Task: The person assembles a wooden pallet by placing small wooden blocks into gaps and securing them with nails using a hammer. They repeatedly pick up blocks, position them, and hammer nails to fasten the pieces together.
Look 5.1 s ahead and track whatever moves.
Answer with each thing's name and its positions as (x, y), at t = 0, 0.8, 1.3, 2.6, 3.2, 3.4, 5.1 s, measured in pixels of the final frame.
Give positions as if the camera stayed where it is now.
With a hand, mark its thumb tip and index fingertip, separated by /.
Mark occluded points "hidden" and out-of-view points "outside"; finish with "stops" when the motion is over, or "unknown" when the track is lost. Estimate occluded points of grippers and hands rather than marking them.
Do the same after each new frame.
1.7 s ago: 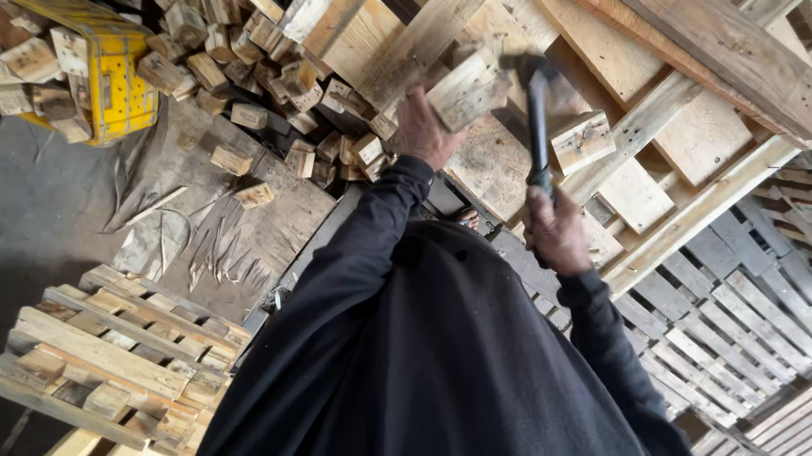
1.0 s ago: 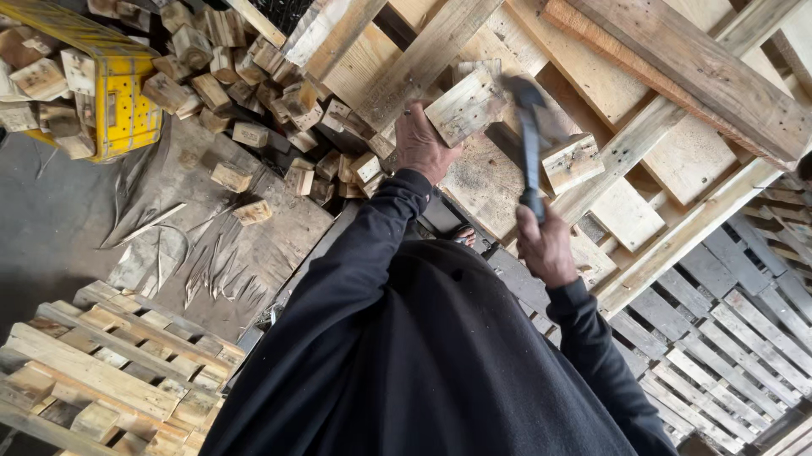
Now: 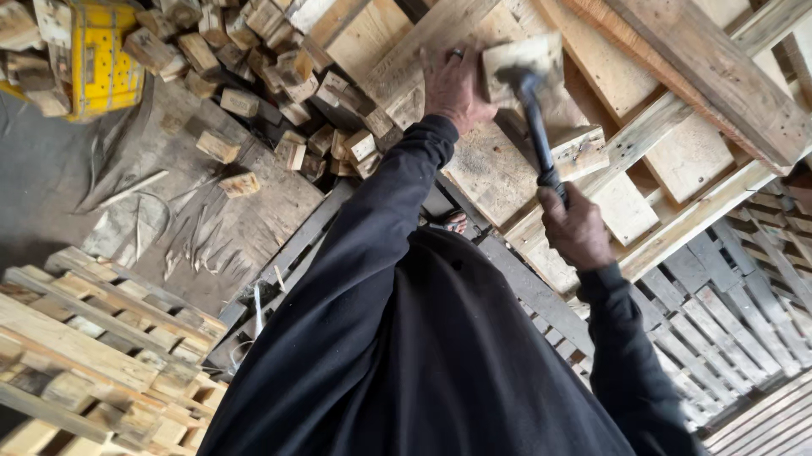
claw hammer: (539, 142) (735, 205) (676, 185) (638, 299) stops
pale wooden block: (521, 66) (517, 56) (524, 59) (513, 203) (493, 166) stops
wooden block with nail holes: (579, 153) (579, 153) (579, 153) (579, 153) (554, 180) (532, 194) (491, 209)
weathered wooden block: hidden hidden hidden (473, 98) (473, 98) (473, 98) (493, 120)
left hand: (501, 109)/(485, 44) (498, 103)/(474, 39) (499, 105)/(468, 34) (457, 196)/(466, 142) (434, 173)/(443, 115) (439, 176)/(449, 106) (464, 140)/(510, 93)
right hand: (543, 192)/(545, 208) (606, 231)/(594, 209) (591, 226)/(581, 200) (588, 248)/(611, 229) (540, 194)/(560, 162) (513, 213)/(544, 180) (485, 274)/(541, 268)

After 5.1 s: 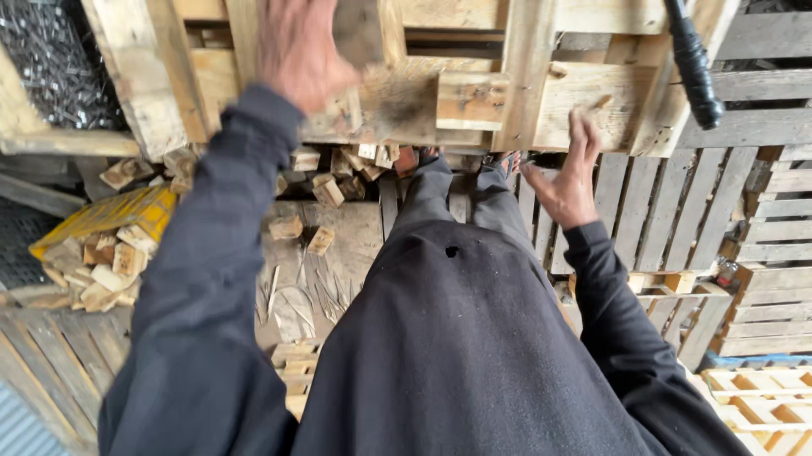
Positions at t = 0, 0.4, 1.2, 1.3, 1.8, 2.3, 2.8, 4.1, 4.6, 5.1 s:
wooden block with nail holes: (472, 100) (461, 92) (509, 126) (563, 125) (603, 69) (602, 42) (601, 132) (619, 112) (619, 112) hidden
weathered wooden block: (359, 32) (395, 98) (416, 105) (440, 117) (452, 133) (450, 130) (450, 128) (452, 115) (448, 105) hidden
long reddish-brown plank: hidden hidden hidden hidden hidden hidden hidden hidden outside (463, 70)
left hand: (361, 76)/outside (383, 113)/(402, 55) (416, 134)/(423, 76) (435, 143)/(451, 87) (458, 166)/(466, 107) (456, 162)/(465, 102) (459, 154)/(462, 95) (524, 66)/(503, 47) (518, 53)/(503, 43) (346, 137)/(312, 129)
right hand: (520, 166)/(576, 113) (471, 133)/(475, 67) (522, 158)/(533, 104) (561, 148)/(589, 98) (602, 100)/(645, 45) (584, 80)/(649, 10) (625, 155)/(623, 103) unknown

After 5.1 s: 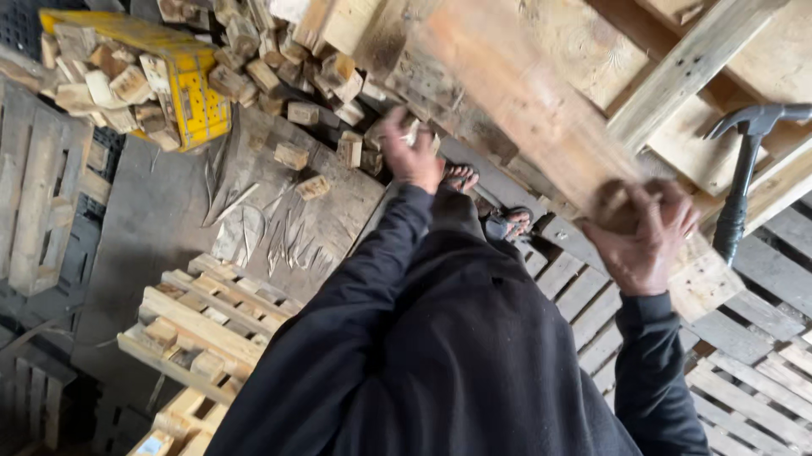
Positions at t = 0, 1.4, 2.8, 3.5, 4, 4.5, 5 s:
long reddish-brown plank: (565, 146) (520, 171) (506, 181) (503, 180) (510, 172) (507, 160) (518, 153)
left hand: (429, 133)/(409, 107) (582, 268)/(647, 221) (576, 277)/(655, 242) (574, 278)/(659, 242) (582, 271)/(673, 241) (587, 272)/(676, 232) (569, 222)/(571, 209)
right hand: (578, 230)/(624, 189) (594, 297)/(643, 295) (591, 277)/(636, 251) (599, 276)/(638, 251) (600, 276)/(648, 250) (595, 272)/(654, 247) (572, 299)/(581, 286)

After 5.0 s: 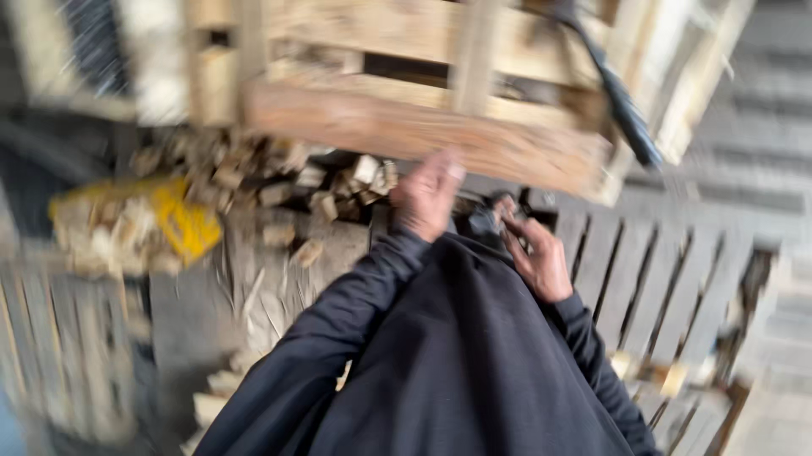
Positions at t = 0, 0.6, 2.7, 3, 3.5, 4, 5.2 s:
claw hammer: (606, 79) (606, 79) (606, 79) (606, 79) (611, 80) hidden (592, 283)
handful of nails: hidden hidden (108, 62) (242, 33) (506, 146) (503, 137) hidden
left hand: (456, 167)/(454, 155) (119, 59)/(113, 52) (69, 43)/(98, 49) (225, 31)/(239, 39) (521, 145)/(524, 143) (519, 138)/(514, 137) (566, 192)/(574, 184)
right hand: (507, 235)/(509, 219) (183, 52)/(174, 50) outside (235, 6)/outside (604, 97)/(643, 86) unknown

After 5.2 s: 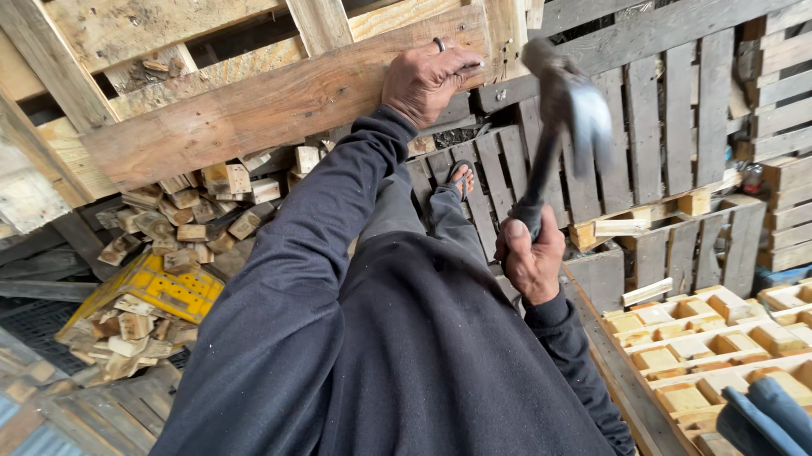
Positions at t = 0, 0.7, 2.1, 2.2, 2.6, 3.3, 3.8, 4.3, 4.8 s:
claw hammer: (543, 158) (525, 133) (524, 141) (623, 89) (509, 134) (509, 134) (493, 142) (484, 148) (482, 149)
handful of nails: hidden hidden hidden hidden hidden (405, 53) (412, 75) (423, 74) (397, 65)
left hand: (473, 73)/(476, 58) (423, 5)/outside outside outside outside (399, 16)/(415, 31) (408, 35)/(422, 53) (420, 25)/(438, 45) (394, 11)/(407, 28)
right hand: (513, 222)/(514, 222) (526, 185)/(525, 192) (540, 170)/(534, 190) (600, 177)/(588, 187) (517, 178)/(519, 189) (504, 171)/(505, 183) (489, 176)/(490, 191) (474, 185)/(473, 200) (469, 181)/(464, 194)

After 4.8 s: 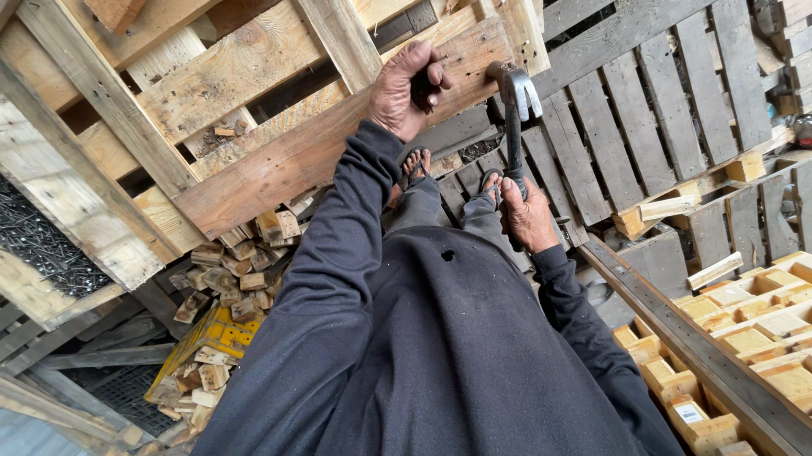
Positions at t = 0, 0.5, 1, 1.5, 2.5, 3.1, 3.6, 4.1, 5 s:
claw hammer: (514, 146) (512, 146) (516, 143) (520, 150) (692, 132) outside outside (803, 141) outside
handful of nails: (424, 89) (420, 91) (423, 97) (431, 53) hidden hidden hidden hidden hidden
left hand: (416, 44)/(428, 56) (416, 60)/(433, 40) (422, 54)/(430, 68) (467, 57)/(465, 45) (393, 10)/outside (398, 23)/(392, 9) (404, 21)/(394, 9) (407, 22)/(396, 11) (253, 144)/(264, 135)
right hand: (505, 180)/(501, 194) (505, 181)/(502, 194) (511, 189)/(510, 196) (514, 197)/(513, 206) (668, 161)/(619, 153) (736, 164)/(676, 148) (795, 152)/(741, 132) (705, 160)/(652, 137) (445, 16)/outside

